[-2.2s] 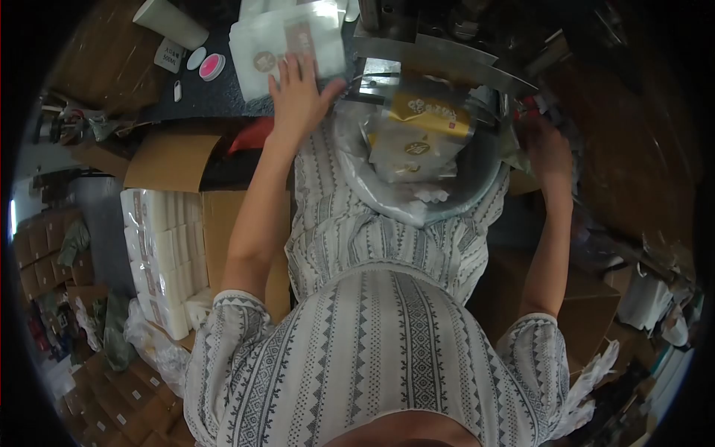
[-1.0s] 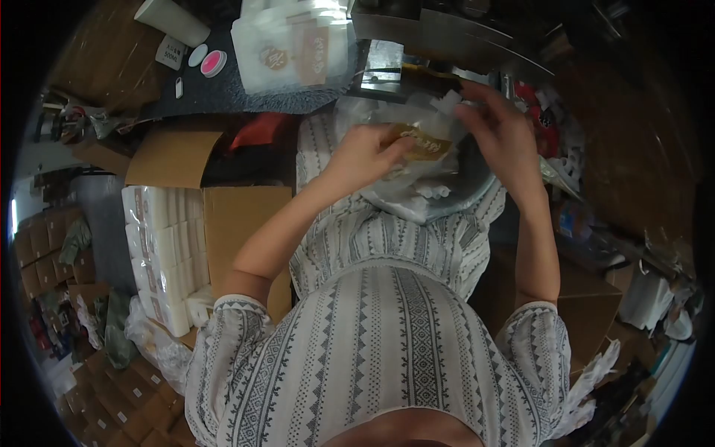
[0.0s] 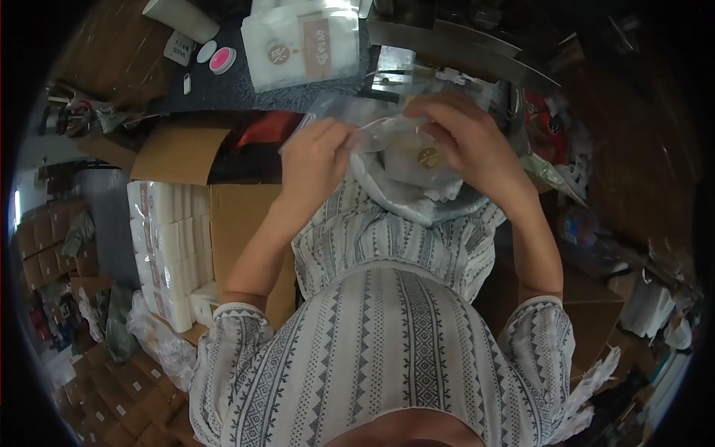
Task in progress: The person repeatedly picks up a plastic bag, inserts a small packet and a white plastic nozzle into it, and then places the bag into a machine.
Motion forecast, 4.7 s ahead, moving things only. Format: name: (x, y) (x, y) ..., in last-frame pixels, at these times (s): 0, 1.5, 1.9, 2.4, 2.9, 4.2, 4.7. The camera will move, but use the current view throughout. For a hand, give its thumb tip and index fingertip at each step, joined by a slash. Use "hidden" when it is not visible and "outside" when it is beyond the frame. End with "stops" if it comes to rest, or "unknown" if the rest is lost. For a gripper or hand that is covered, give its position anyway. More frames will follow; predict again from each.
clear pouch with gold print: (355, 123) (423, 144) (423, 144) hidden hidden hidden hidden
clear pouch with gold print: (302, 50) (335, 85) (420, 129) (434, 134) (434, 134) hidden hidden
clear pouch with gold print: hidden hidden (305, 52) (308, 50) (359, 112) (423, 155) hidden
clear pouch with gold print: hidden hidden hidden hidden (303, 44) (363, 122) (435, 148)
white plastic nozzle: hidden (500, 118) (463, 113) hidden hidden hidden hidden
left hand: (348, 129)/(344, 126) (346, 117)/(346, 111) (416, 151)/(413, 148) (369, 74)/(364, 71) (345, 125)/(340, 123) (363, 139)/(360, 135) (435, 99)/(435, 103)
right hand: (430, 127)/(413, 107) (502, 131)/(506, 110) (469, 128)/(467, 103) (547, 142)/(552, 130) (438, 113)/(433, 92) (429, 125)/(423, 103) (548, 128)/(553, 113)

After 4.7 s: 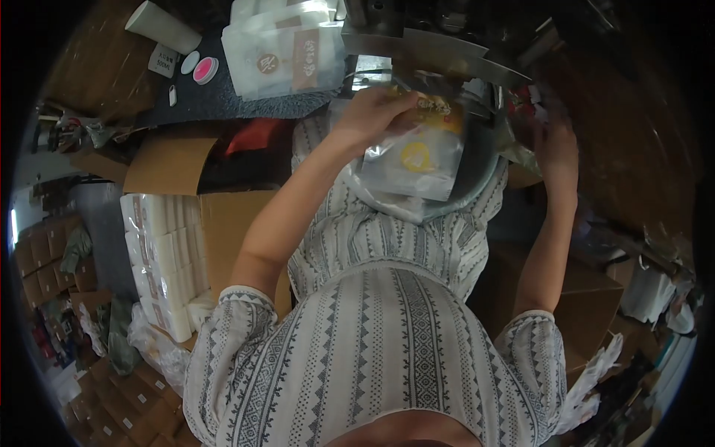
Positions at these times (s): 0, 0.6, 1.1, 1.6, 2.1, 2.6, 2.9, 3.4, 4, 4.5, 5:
clear pouch with gold print: (288, 58) (310, 104) (402, 138) (417, 146) (409, 160) (409, 160) (409, 160) hidden hidden hidden hidden
clear pouch with gold print: hidden hidden hidden (286, 60) (294, 92) (354, 124) (387, 130) (417, 146) (411, 151) hidden hidden
clear pouch with gold print: hidden hidden hidden hidden hidden (281, 51) (281, 51) (281, 51) (281, 51) (281, 51) (282, 71)
white plastic nozzle: hidden (458, 106) (475, 114) hidden hidden hidden hidden hidden hidden hidden hidden
white plastic nozzle: hidden hidden hidden hidden hidden (421, 109) (444, 118) hidden hidden hidden hidden
left hand: (415, 96)/(417, 100) (315, 127)/(313, 122) (398, 143)/(394, 138) (421, 110)/(420, 119) (309, 105)/(299, 86) (326, 141)/(325, 134) (352, 150)/(349, 146) (409, 119)/(405, 133) (313, 44)/(303, 41) (323, 50)/(298, 20) (320, 114)/(310, 84)
right hand: (533, 117)/(538, 102) (476, 120)/(472, 99) (491, 123)/(483, 103) (497, 119)/(495, 96) (533, 120)/(528, 104) (421, 123)/(422, 99) (440, 133)/(439, 110) (470, 118)/(472, 96) (384, 167)/(379, 151) (429, 216)/(423, 212) (523, 128)/(527, 129)

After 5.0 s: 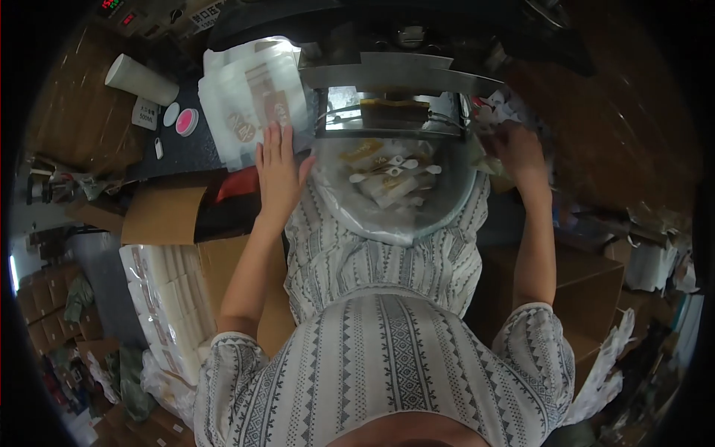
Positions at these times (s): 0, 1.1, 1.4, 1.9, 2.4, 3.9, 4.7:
clear pouch with gold print: (259, 121) (312, 162) (354, 171) (394, 167) (394, 165) hidden hidden
clear pouch with gold print: hidden (254, 115) (254, 115) (254, 115) (261, 130) (382, 173) hidden
clear pouch with gold print: hidden hidden hidden hidden hidden (311, 160) (395, 163)
left hand: (300, 155)/(287, 128) (315, 173)/(314, 168) (349, 182)/(349, 175) (381, 123)/(388, 134) (281, 160)/(273, 154) (301, 168)/(299, 166) (303, 108)/(282, 97)
right hand: (493, 138)/(498, 138) (505, 133)/(513, 127) (405, 167)/(407, 145) (468, 140)/(469, 122) (497, 135)/(490, 123) (412, 152)/(403, 134) (508, 130)/(509, 118)

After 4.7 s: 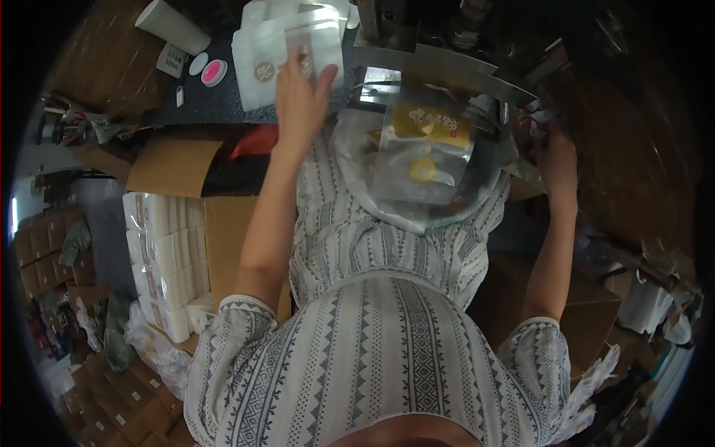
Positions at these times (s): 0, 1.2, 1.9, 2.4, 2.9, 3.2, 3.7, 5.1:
clear pouch with gold print: (288, 65) (399, 156) (411, 157) (422, 165) (424, 148) (424, 148) hidden hidden
clear pouch with gold print: hidden (293, 65) (293, 65) (293, 65) (290, 66) (295, 89) (377, 133) hidden
clear pouch with gold print: hidden hidden hidden hidden hidden hidden (295, 66) (322, 109)
white plastic nozzle: hidden (433, 153) (449, 153) (455, 126) hidden hidden hidden hidden
left hand: (341, 74)/(320, 60) (390, 174)/(396, 165) (401, 170)/(398, 163) (416, 166)/(412, 165) (345, 77)/(326, 64) (310, 122)/(305, 116) (379, 154)/(378, 149) (312, 127)/(314, 119)
right hand: (541, 140)/(543, 128) (432, 168)/(426, 142) (460, 162)/(452, 142) (474, 139)/(472, 116) (542, 149)/(543, 142) (535, 142)/(537, 133) (435, 137)/(432, 116) (524, 134)/(523, 118)

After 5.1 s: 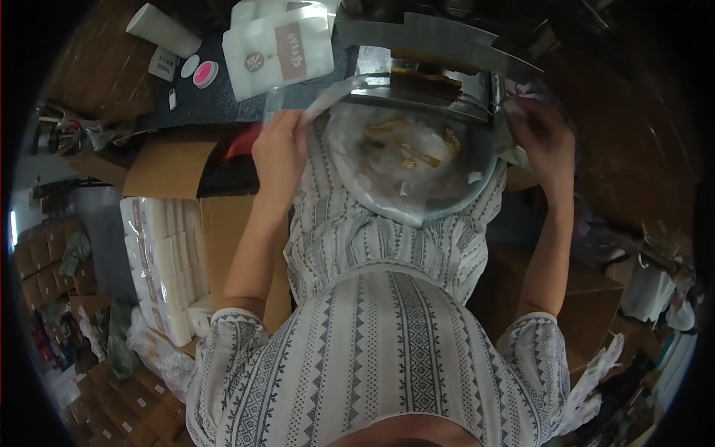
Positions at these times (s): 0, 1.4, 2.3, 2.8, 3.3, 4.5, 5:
clear pouch with gold print: (313, 103) (416, 139) hidden hidden hidden hidden hidden
clear pouch with gold print: (279, 58) (279, 58) (409, 157) (420, 136) hidden hidden hidden
clear pouch with gold print: hidden hidden (283, 57) (290, 70) (352, 130) (409, 145) hidden
clear pouch with gold print: hidden hidden hidden hidden (283, 57) (307, 117) (417, 144)
left hand: (303, 122)/(305, 114) (382, 89)/(364, 82) (403, 140)/(399, 140) (329, 100)/(311, 74) (343, 141)/(342, 136) (313, 130)/(310, 123) (411, 95)/(414, 108)
right hand: (517, 120)/(516, 104) (509, 97)/(514, 88) (465, 114)/(460, 86) (523, 125)/(528, 115) (418, 135)/(404, 116) (427, 114)/(422, 96) (469, 142)/(470, 113)

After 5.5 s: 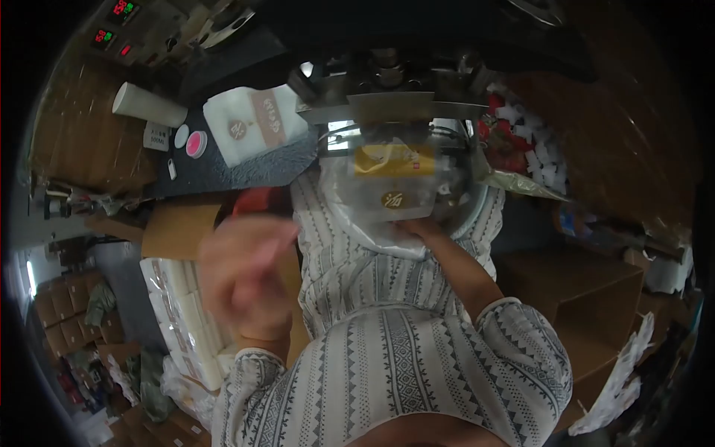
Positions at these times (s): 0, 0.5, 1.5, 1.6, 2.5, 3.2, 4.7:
clear pouch with gold print: (255, 123) (255, 123) (260, 126) (265, 138) (326, 189) (397, 199) hidden
clear pouch with gold print: hidden hidden hidden hidden (253, 133) (253, 133) (386, 191)
white plastic nozzle: hidden hidden hidden (534, 150) (384, 183) (409, 136) hidden
left hand: (253, 257)/(276, 250) outside (302, 161)/(290, 133) (300, 173)/(285, 146) (315, 207)/(317, 195) (394, 192)/(394, 202) (386, 145)/(391, 151)
right hand: (390, 222)/(394, 194) (407, 237)/(409, 223) (517, 151)/(525, 138) (528, 150)/(538, 137) (393, 191)/(386, 175) (448, 158)/(445, 128) (488, 152)/(491, 135)

